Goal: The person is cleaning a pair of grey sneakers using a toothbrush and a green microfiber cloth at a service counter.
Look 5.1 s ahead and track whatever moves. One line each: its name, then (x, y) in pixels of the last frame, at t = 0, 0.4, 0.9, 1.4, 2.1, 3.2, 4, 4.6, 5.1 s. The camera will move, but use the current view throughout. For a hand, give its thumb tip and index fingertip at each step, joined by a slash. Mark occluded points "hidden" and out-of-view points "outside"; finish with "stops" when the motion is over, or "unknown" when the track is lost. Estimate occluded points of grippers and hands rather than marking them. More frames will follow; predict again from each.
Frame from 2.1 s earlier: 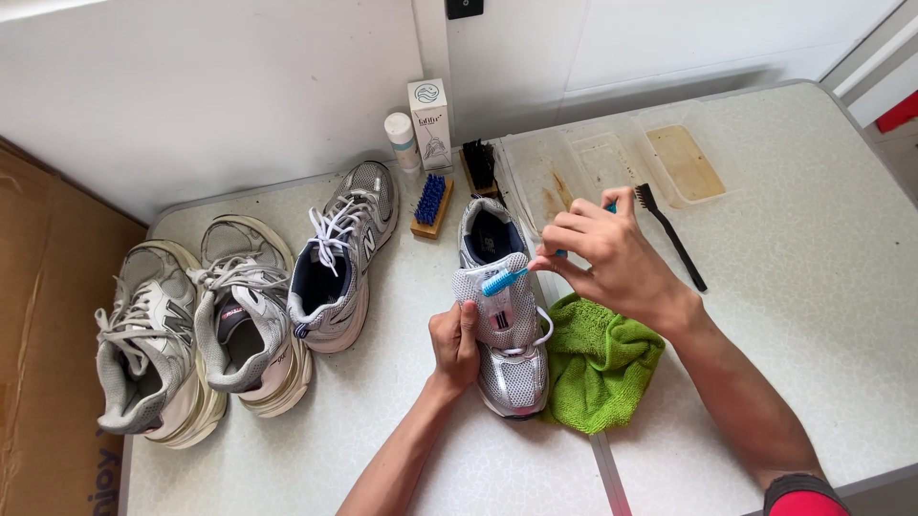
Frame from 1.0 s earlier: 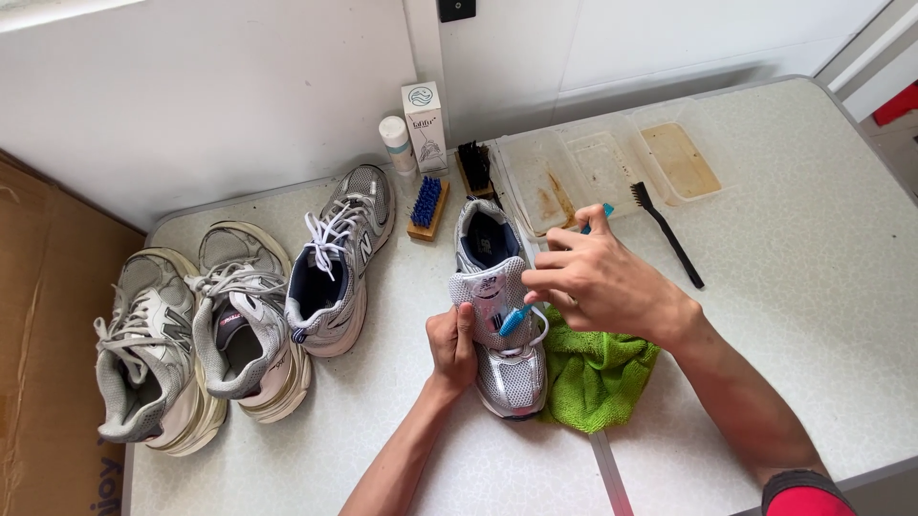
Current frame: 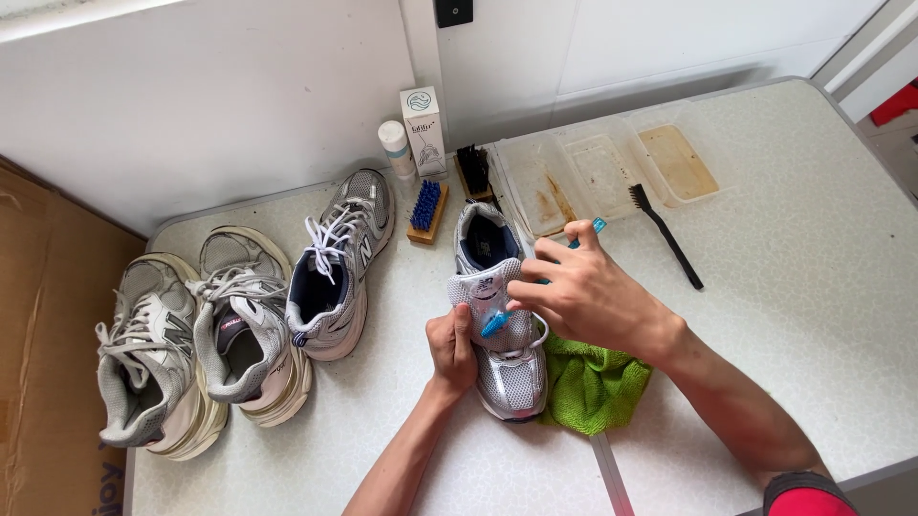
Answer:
blue toothbrush: (544, 277) (548, 273) (555, 258) (549, 268) (547, 261) (582, 238) (573, 243) (554, 252) (543, 257)
left hand: (460, 310)/(469, 341) (461, 309)/(469, 343) (462, 309)/(473, 342) (466, 309)/(479, 324) stops
right hand: (507, 298)/(527, 301) (512, 288)/(531, 293) (524, 270)/(544, 278) (529, 285)/(544, 291) (525, 272)/(543, 274) (555, 242)/(575, 246) (547, 252)/(559, 252) (533, 262)/(536, 262) (520, 273)/(511, 261)

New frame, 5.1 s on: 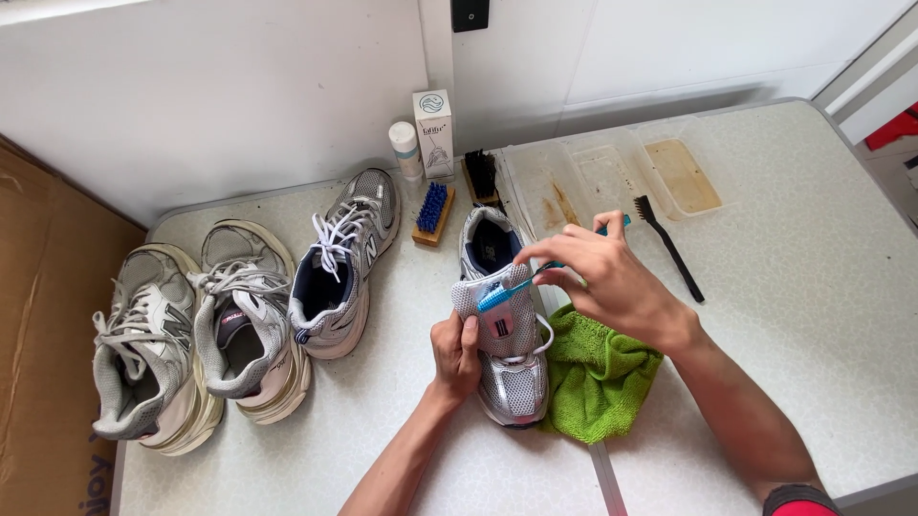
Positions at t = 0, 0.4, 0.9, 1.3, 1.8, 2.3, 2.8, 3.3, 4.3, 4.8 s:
blue toothbrush: (552, 264) (551, 262) (563, 259) (554, 268) (554, 264) (560, 247) (550, 228) (533, 260) (537, 225) (526, 247)
left hand: (469, 321)/(479, 332) (475, 317)/(483, 325) (470, 320)/(479, 332) (470, 322)/(476, 337) (471, 321)/(479, 337) (471, 322)/(478, 338) (482, 325)/(478, 339) (504, 326)/(482, 337) (479, 316)/(480, 335) (474, 315)/(478, 333)
right hand: (528, 279)/(520, 267) (529, 270)/(531, 266) (542, 269)/(550, 265) (537, 275)/(545, 277) (532, 271)/(546, 273) (548, 260)/(548, 260) (529, 257)/(535, 247) (501, 304)/(512, 266) (524, 227)/(528, 211) (516, 250)/(517, 233)

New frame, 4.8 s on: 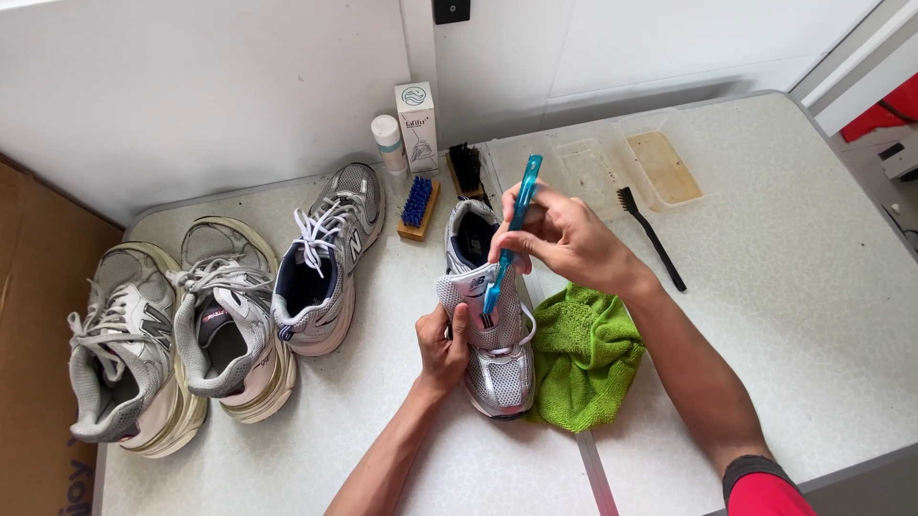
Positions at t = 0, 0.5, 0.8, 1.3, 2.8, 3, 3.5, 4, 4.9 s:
blue toothbrush: (511, 238) (496, 266) (494, 270) (512, 237) (515, 223) (514, 218) (511, 218) (532, 208) (532, 211)
left hand: (461, 308)/(466, 326) (461, 303)/(463, 328) (462, 302)/(463, 328) (461, 303)/(463, 328) (456, 309)/(469, 286) (456, 309)/(468, 298) (457, 310)/(470, 301) (461, 305)/(475, 294) (453, 313)/(468, 306)
right hand: (500, 240)/(501, 224) (480, 277)/(479, 262) (478, 281)/(474, 266) (499, 236)/(502, 225) (514, 212)/(520, 199) (517, 204)/(523, 190) (516, 197)/(523, 186) (536, 179)/(539, 174) (532, 194)/(532, 186)

